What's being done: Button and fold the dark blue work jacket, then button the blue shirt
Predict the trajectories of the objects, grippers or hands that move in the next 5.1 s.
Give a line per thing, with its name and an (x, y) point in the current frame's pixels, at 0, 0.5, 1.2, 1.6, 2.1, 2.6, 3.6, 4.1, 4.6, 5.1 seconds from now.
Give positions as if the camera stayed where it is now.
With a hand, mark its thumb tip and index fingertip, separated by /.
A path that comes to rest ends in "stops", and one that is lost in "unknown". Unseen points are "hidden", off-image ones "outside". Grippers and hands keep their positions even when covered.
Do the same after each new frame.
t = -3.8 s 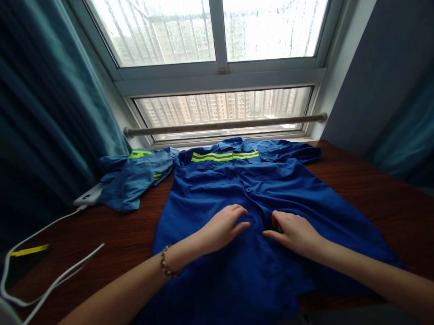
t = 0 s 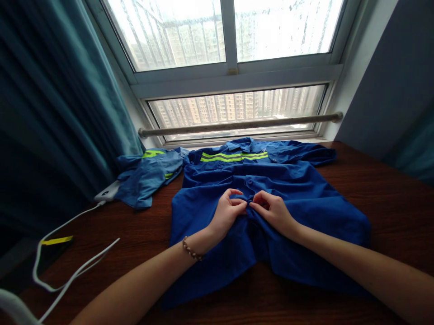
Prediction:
left hand: (250, 203)/(243, 195) (250, 204)/(246, 195) (268, 247)/(264, 234) (260, 246)/(259, 243) (266, 248)/(267, 233) (263, 246)/(263, 237) (263, 217)/(258, 214) (260, 212)/(255, 212) (259, 210)/(253, 213) (256, 206)/(254, 207)
right hand: (252, 203)/(253, 204) (252, 215)/(254, 214) (276, 235)/(280, 233) (277, 190)/(276, 192) (269, 189)/(271, 189) (282, 177)/(276, 176) (262, 208)/(260, 212) (259, 205)/(260, 209) (258, 208)/(255, 210) (257, 198)/(256, 205)

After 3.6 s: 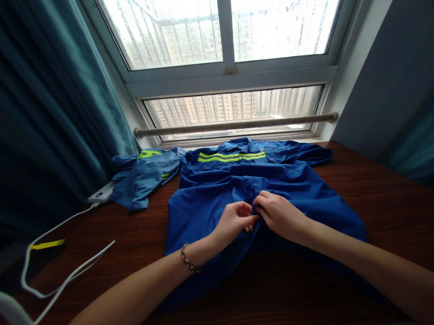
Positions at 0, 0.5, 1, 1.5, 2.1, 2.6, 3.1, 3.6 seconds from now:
left hand: (261, 218)/(256, 214) (258, 212)/(253, 212) (257, 210)/(251, 213) (253, 206)/(251, 207) (252, 206)/(248, 209) (251, 204)/(247, 207) (254, 209)/(253, 210) (255, 212)/(254, 211)
right hand: (259, 208)/(257, 212) (257, 205)/(257, 209) (255, 209)/(253, 210) (255, 198)/(253, 205) (256, 209)/(258, 213) (252, 204)/(257, 206) stops

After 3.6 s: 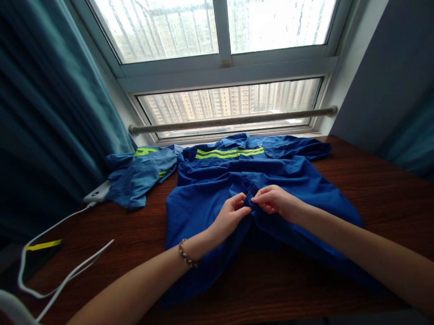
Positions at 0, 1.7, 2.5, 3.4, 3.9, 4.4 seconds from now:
dark blue work jacket: (248, 191) hidden hidden (283, 209) (283, 211) (284, 213)

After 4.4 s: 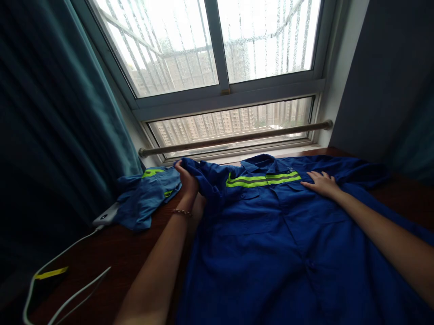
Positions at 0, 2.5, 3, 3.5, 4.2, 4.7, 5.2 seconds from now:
dark blue work jacket: (290, 231) (279, 227) (280, 228) (284, 228) stops
left hand: (196, 165)/(181, 157) (213, 178)/(220, 180) (228, 190)/(229, 185) (218, 188)/(221, 186) (216, 190)/(218, 187) unknown
right hand: (302, 182)/(307, 172) (228, 167)/(230, 167) (236, 171)/(236, 178) (305, 169)/(309, 164) (296, 173)/(297, 167) stops

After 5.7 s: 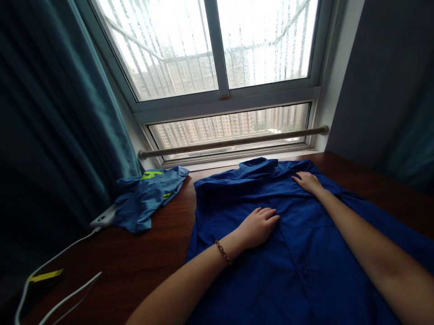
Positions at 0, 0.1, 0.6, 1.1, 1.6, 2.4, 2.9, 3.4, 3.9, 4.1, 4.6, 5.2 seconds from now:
dark blue work jacket: (283, 233) (284, 233) (284, 234) (284, 233) (284, 233) (285, 234) (284, 234) (284, 234) (279, 227) (276, 220) (277, 215) (282, 233)
left hand: (275, 227)/(283, 220) (273, 226)/(280, 218) (273, 225)/(280, 217) (264, 214)/(272, 207) (214, 200)/(219, 197) (232, 205)/(229, 203) (225, 189)/(225, 186) (225, 198)/(221, 189) (220, 181)/(217, 181) (217, 166)/(214, 165) (195, 177)/(193, 174) (203, 233)/(203, 229)
right hand: (293, 178)/(295, 174) (294, 177)/(295, 174) (279, 173)/(277, 168) (277, 174)/(276, 169) (281, 172)/(279, 168) (305, 169)/(309, 173) (314, 159)/(316, 158) (312, 175)/(322, 172) (306, 165)/(311, 164) (307, 144)/(311, 143) (346, 148)/(345, 139) (355, 216)/(359, 216)

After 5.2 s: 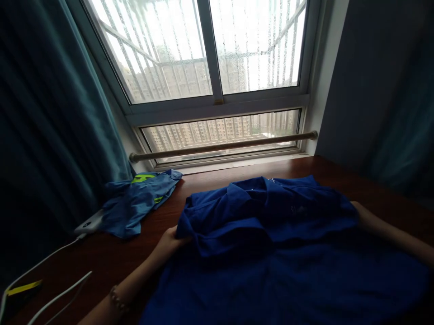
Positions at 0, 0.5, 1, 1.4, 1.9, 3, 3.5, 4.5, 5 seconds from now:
dark blue work jacket: (271, 235) (259, 214) (262, 226) (260, 227) (261, 247) (257, 256) (261, 255) (294, 234) (299, 235)
left hand: (193, 236)/(194, 233) (205, 203)/(203, 201) (172, 253)/(179, 243) (178, 256)/(184, 253) (174, 270)/(176, 270) unknown
right hand: (339, 217)/(342, 217) (309, 197)/(304, 188) (346, 218)/(335, 211) (341, 242)/(318, 220) (355, 255)/(344, 247) (311, 285)/(318, 288) (285, 255)/(273, 233) (249, 242)/(251, 215) (229, 251)/(238, 217)

